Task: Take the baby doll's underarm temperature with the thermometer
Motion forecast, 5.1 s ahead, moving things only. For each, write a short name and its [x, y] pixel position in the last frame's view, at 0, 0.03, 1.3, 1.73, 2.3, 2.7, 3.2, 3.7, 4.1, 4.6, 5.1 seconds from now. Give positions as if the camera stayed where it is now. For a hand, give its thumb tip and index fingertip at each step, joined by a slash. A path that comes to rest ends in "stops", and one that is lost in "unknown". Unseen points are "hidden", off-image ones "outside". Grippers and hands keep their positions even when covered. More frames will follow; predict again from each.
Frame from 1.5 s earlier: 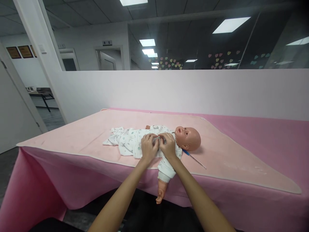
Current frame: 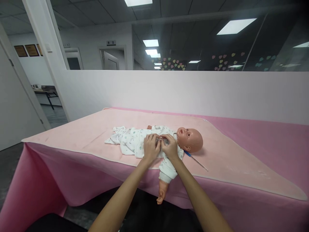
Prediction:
left hand: [159, 141]/[161, 140] [159, 141]/[161, 140] [160, 141]/[160, 138] [160, 140]/[161, 136] [160, 140]/[161, 137] [160, 139]/[161, 135] [160, 139]/[161, 138] [151, 140]/[152, 138] [146, 139]/[149, 139] [147, 143]/[149, 142] [147, 141]/[147, 139]
right hand: [164, 141]/[159, 137] [164, 141]/[159, 137] [162, 139]/[160, 137] [163, 139]/[160, 136] [163, 139]/[160, 137] [162, 139]/[160, 137] [163, 139]/[160, 139] [163, 140]/[160, 140] [152, 141]/[146, 139] stops

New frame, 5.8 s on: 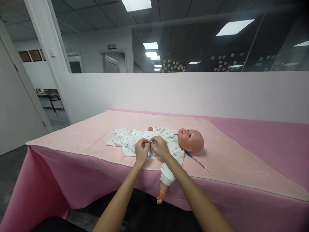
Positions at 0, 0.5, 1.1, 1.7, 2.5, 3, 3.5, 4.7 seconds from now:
left hand: [148, 143]/[150, 143] [152, 143]/[153, 143] [148, 140]/[150, 145] [140, 137]/[140, 140] [164, 139]/[163, 140] [166, 142]/[165, 139] [162, 134]/[163, 138] [162, 123]/[159, 123]
right hand: [153, 142]/[150, 143] [161, 142]/[156, 141] [176, 147]/[172, 149] [191, 149]/[186, 152] [197, 156]/[201, 160] [206, 168]/[208, 170] [211, 172]/[209, 172] [173, 133]/[170, 135]

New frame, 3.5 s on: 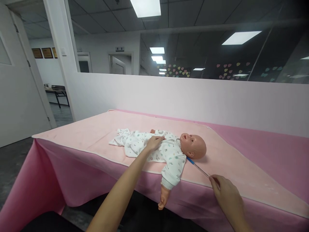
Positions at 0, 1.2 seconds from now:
left hand: [165, 137]/[165, 142] [165, 126]/[162, 126]
right hand: [212, 180]/[211, 180] [176, 137]/[173, 139]

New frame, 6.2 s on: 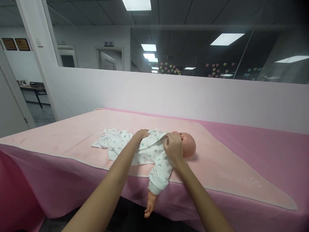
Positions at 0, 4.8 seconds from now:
right hand: [168, 138]/[165, 138] [191, 140]/[183, 138]

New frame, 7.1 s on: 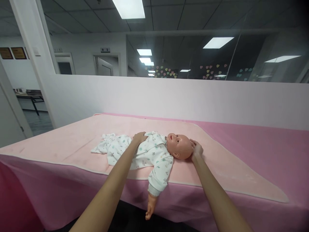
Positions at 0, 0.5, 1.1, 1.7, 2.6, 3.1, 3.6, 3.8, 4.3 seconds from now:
glass thermometer with blue end: hidden hidden hidden hidden [161, 142] [161, 136] [159, 137] [167, 134] [168, 150]
right hand: [193, 140]/[189, 139] [162, 137]/[161, 139] [157, 150]/[158, 152] [155, 143]/[153, 142] [166, 142]/[163, 141] [185, 139]/[180, 135] [176, 137]/[173, 135] [184, 132]/[180, 131] [179, 142]/[178, 140]

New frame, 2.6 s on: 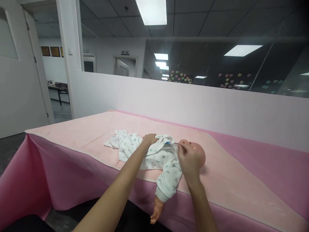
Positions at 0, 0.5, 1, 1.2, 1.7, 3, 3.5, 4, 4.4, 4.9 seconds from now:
glass thermometer with blue end: [174, 144] [181, 137] [177, 139] [186, 137] [183, 154] [199, 174] stops
left hand: [159, 139]/[157, 138] [159, 140]/[157, 139] [159, 139]/[157, 139] [158, 139]/[157, 138] [158, 138]/[157, 136] [158, 138]/[157, 136] [159, 137]/[158, 134] [174, 143]/[177, 143] [171, 141]/[174, 140] [171, 144]/[174, 145]
right hand: [180, 145]/[176, 144] [210, 145]/[203, 140] [196, 141]/[191, 139] [206, 138]/[200, 136] [197, 147]/[194, 146] [181, 148]/[177, 146] [171, 150]/[165, 147] [175, 148]/[169, 143] stops

